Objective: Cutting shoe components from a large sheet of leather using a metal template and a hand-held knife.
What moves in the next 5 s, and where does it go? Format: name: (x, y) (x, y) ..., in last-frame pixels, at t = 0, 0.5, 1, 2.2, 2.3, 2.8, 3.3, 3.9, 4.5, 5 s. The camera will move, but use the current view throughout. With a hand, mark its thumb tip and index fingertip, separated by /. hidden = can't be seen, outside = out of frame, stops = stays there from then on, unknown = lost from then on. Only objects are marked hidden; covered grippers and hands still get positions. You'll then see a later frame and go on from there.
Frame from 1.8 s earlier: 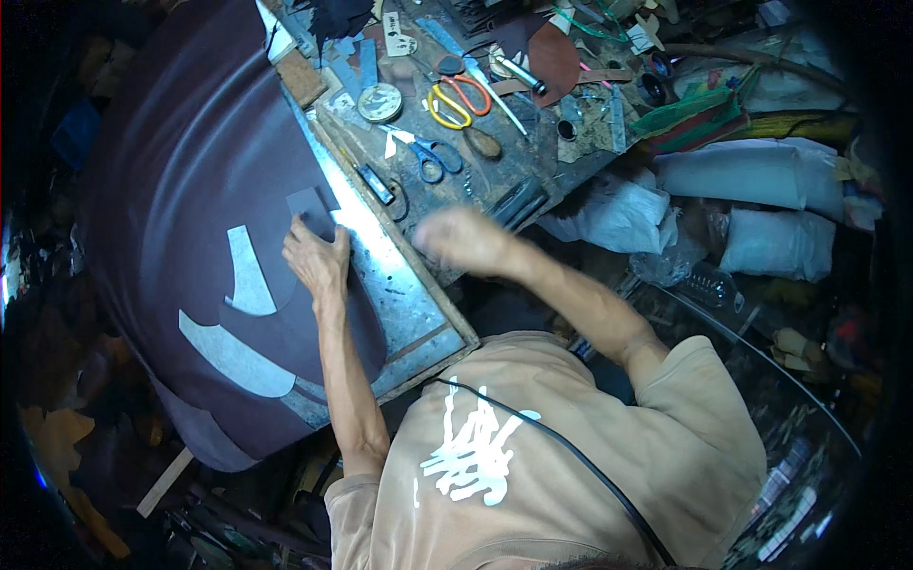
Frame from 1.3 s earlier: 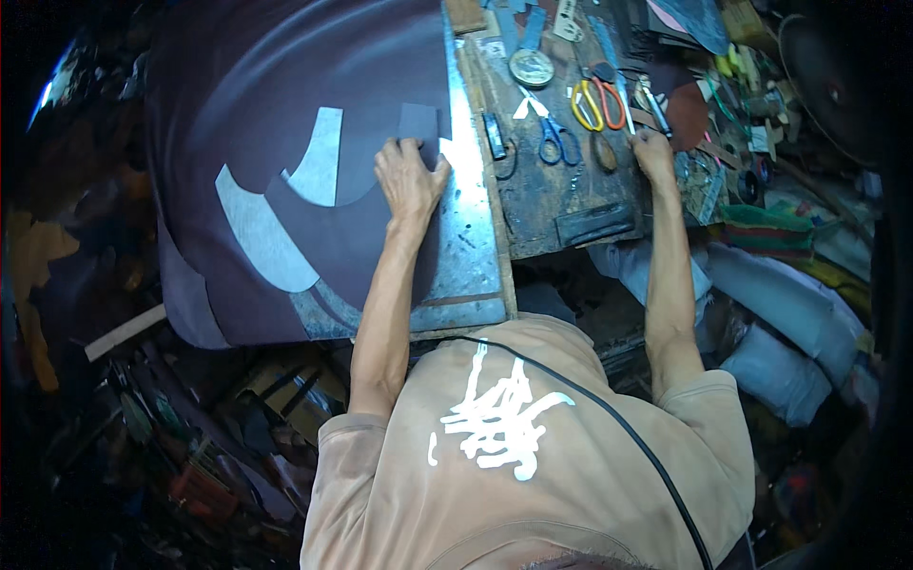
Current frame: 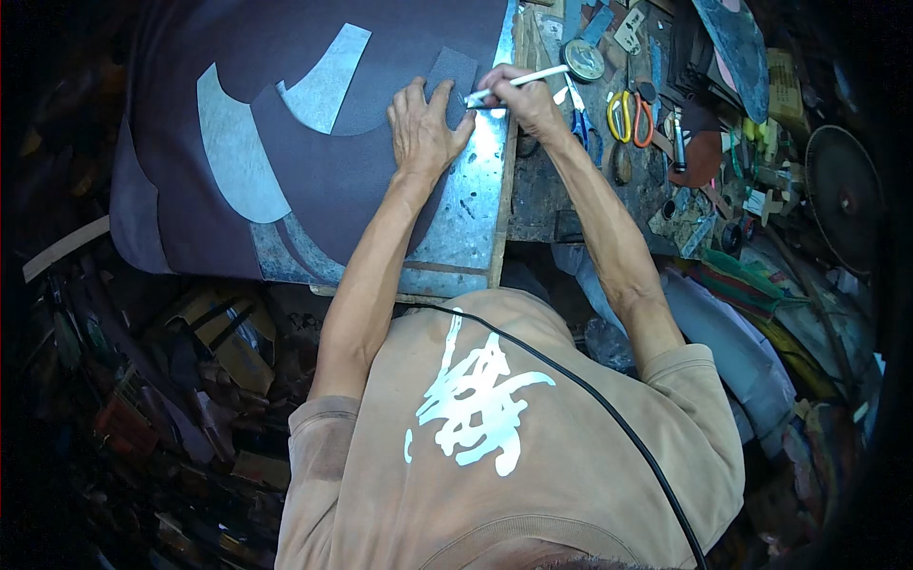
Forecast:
white marking pen: (519, 81) (505, 93) (526, 79) (536, 76) (533, 75) (542, 182) (458, 221) (390, 235) (771, 166) hidden
cut U-shaped dark leather pieces: (342, 174) (343, 177) (341, 180) (340, 186) (339, 186) (373, 198) (371, 192) (348, 171) (664, 95) hidden
left hand: (469, 115)/(448, 81) (449, 109)/(443, 76) (467, 119)/(445, 76) (440, 113)/(435, 79) (436, 112)/(429, 74) (374, 142)/(366, 107) (371, 148)/(378, 110) (376, 134)/(387, 95) (493, 28)/(500, 36) (495, 72)/(471, 26)
right hand: (492, 80)/(480, 84) (468, 96)/(468, 95) (485, 85)/(478, 90) (498, 56)/(479, 57) (497, 55)/(478, 56) (505, 161)/(487, 171) (438, 220)/(431, 224) (378, 233)/(391, 224) (704, 132)/(685, 145) unknown

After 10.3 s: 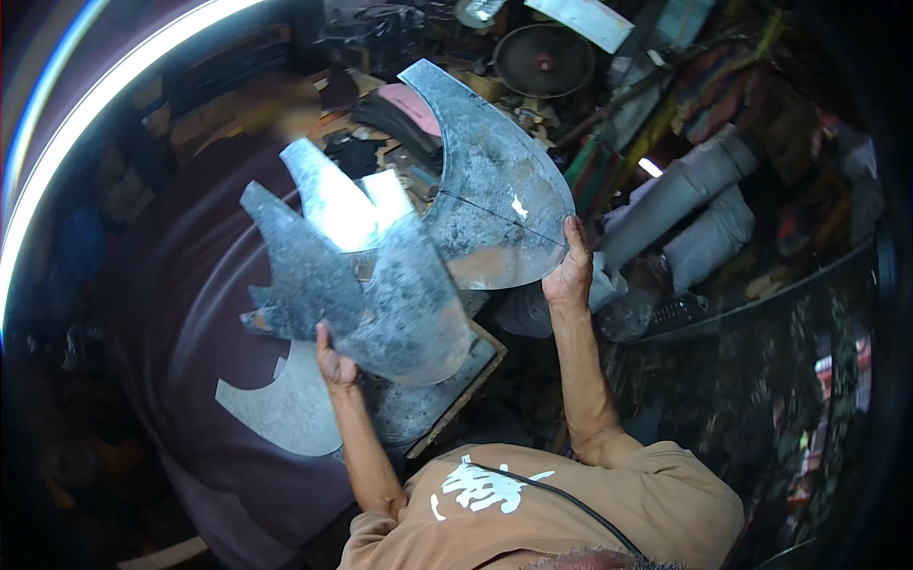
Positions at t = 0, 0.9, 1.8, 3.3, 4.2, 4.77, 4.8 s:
small metal template with rusty tip: (311, 278) (291, 348) (306, 363) (217, 455) (188, 441) (224, 370) (226, 353)
large curved metal template with rust patch: (502, 211) (484, 296) (419, 409) (325, 474) (289, 485) (350, 467) (340, 470)
large curved metal template: hidden hidden hidden (421, 408) (535, 405) (474, 459) (460, 463)
stack of curved metal templates: (407, 313) (410, 377) (370, 295) (262, 395) stops
left hand: (317, 326)/(331, 307) (302, 403)/(308, 385) (316, 410)/(321, 398) (242, 490)/(244, 475) (196, 481)/(196, 469) (244, 419)/(251, 401) (245, 417)/(255, 400)
right hand: (571, 221)/(564, 209) (516, 324)/(510, 309) (467, 260)/(465, 263) (486, 337)/(493, 321) (603, 401)/(595, 391) (520, 495)/(516, 477) (500, 505)/(496, 481)

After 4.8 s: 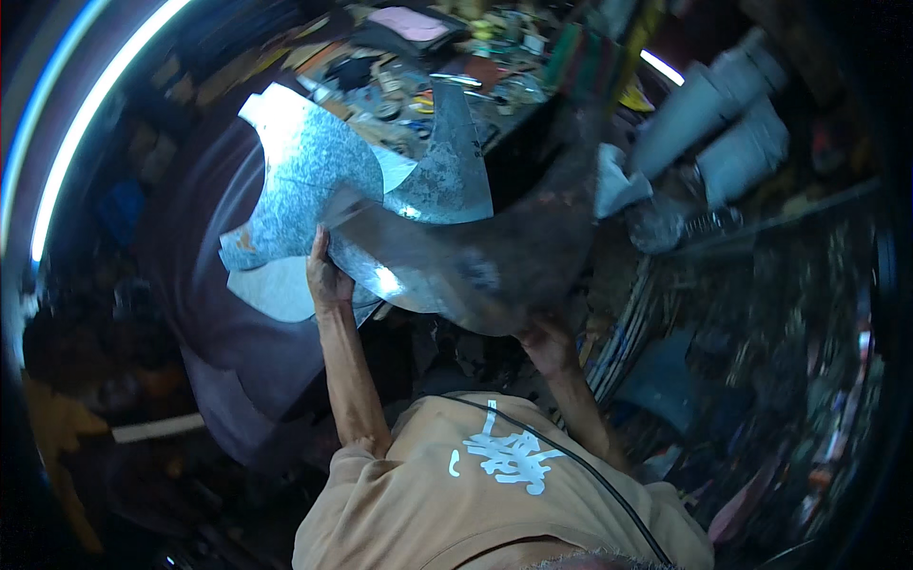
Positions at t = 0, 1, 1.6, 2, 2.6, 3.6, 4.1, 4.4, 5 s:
small metal template with rusty tip: (311, 174) (432, 153) (565, 167) (558, 163) hidden hidden hidden hidden hidden
large curved metal template with rust patch: (399, 278) (648, 373) (574, 292) (501, 215) (582, 279) outside outside outside hidden
large curved metal template: (506, 271) (666, 368) (613, 286) (706, 349) hidden hidden hidden hidden hidden
left hand: (321, 228)/(331, 214) (410, 197)/(426, 188) (466, 256)/(498, 240) (467, 231)/(492, 225) (505, 309)/(530, 291) (579, 405)/(586, 383) (595, 429)/(600, 410) (597, 417)/(602, 402) (565, 427)/(568, 418)
right hand: (541, 316)/(538, 292) (681, 422)/(684, 405) (622, 357)/(630, 344) (658, 415)/(665, 390) (567, 383)/(592, 355) outside unknown

